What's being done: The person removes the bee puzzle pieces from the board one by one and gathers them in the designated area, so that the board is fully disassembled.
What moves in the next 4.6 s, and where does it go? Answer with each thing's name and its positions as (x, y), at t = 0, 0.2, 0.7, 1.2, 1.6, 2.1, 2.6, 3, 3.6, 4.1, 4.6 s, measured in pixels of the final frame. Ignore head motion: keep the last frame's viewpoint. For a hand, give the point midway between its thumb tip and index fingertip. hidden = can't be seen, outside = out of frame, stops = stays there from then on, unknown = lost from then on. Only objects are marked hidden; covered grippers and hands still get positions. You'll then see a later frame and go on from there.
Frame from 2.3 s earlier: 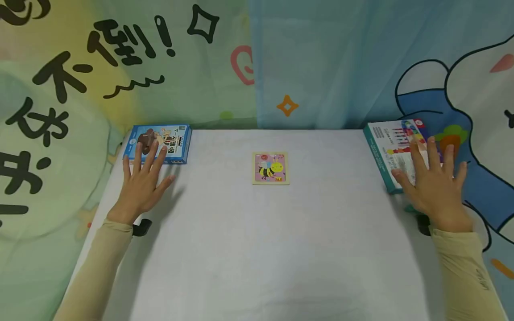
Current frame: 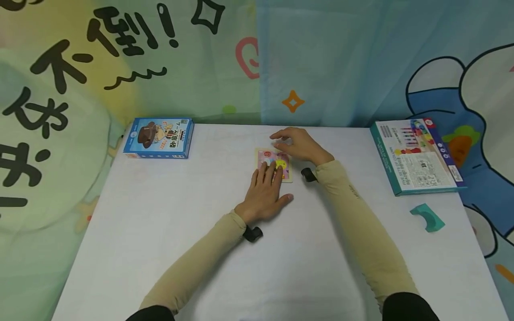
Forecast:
right hand: (279, 142) (275, 145) (270, 154) stops

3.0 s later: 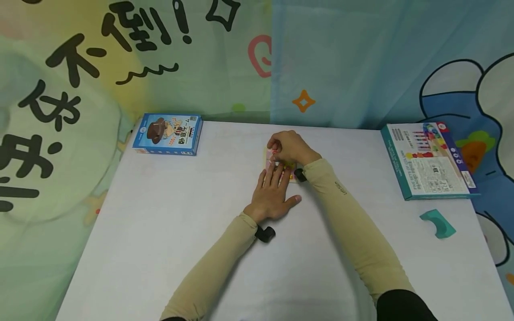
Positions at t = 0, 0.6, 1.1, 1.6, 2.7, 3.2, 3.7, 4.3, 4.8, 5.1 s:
pink corner puzzle piece: (271, 155) (272, 156) (271, 156) (271, 156) (270, 156) (273, 153) (286, 151) (311, 151) (316, 153) (316, 154)
right hand: (276, 154) (276, 154) (277, 154) (276, 154) (276, 153) (279, 149) (294, 148) (318, 148) (323, 151) (323, 152)

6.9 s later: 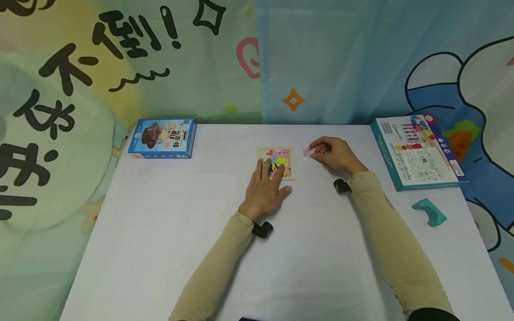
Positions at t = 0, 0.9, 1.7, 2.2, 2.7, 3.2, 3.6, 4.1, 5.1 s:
right hand: (317, 152) (317, 152) (317, 152) (316, 153) (314, 148) (291, 145) (278, 149) (274, 154) (275, 152)

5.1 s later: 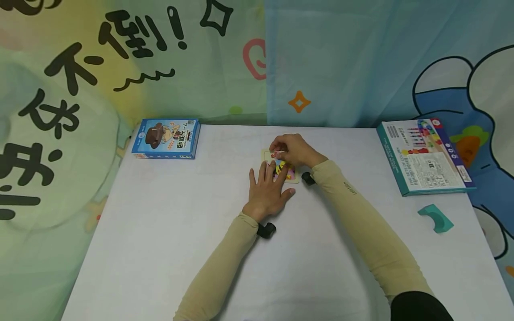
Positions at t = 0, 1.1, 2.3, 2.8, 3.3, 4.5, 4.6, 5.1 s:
pink puzzle piece with red mark: (278, 155) (280, 154) (307, 145) (320, 146) (328, 151) (326, 155) stops
right hand: (279, 154) (284, 155) (313, 145) (328, 146) (336, 151) (335, 153) stops

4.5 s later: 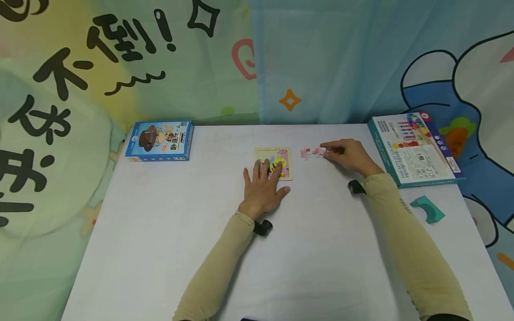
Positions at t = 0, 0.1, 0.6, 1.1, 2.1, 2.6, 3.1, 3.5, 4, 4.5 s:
right hand: (327, 150) (328, 150) (329, 152) (329, 153) (320, 143) (298, 148) (287, 153) stops

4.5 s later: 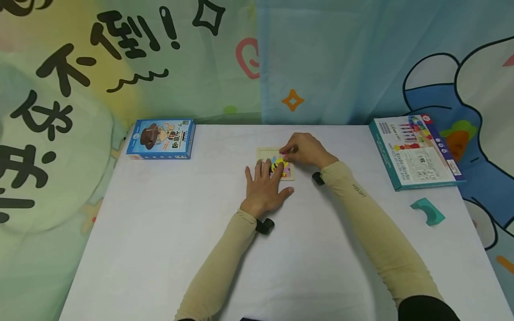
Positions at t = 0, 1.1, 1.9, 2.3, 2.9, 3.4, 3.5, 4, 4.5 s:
pink and yellow corner puzzle piece: (285, 156) (284, 155) (285, 155) (284, 155) (290, 150) (312, 144) (317, 144) (333, 148) (342, 153)
right hand: (288, 155) (288, 154) (288, 154) (287, 154) (294, 149) (316, 143) (322, 144) (338, 147) (346, 152)

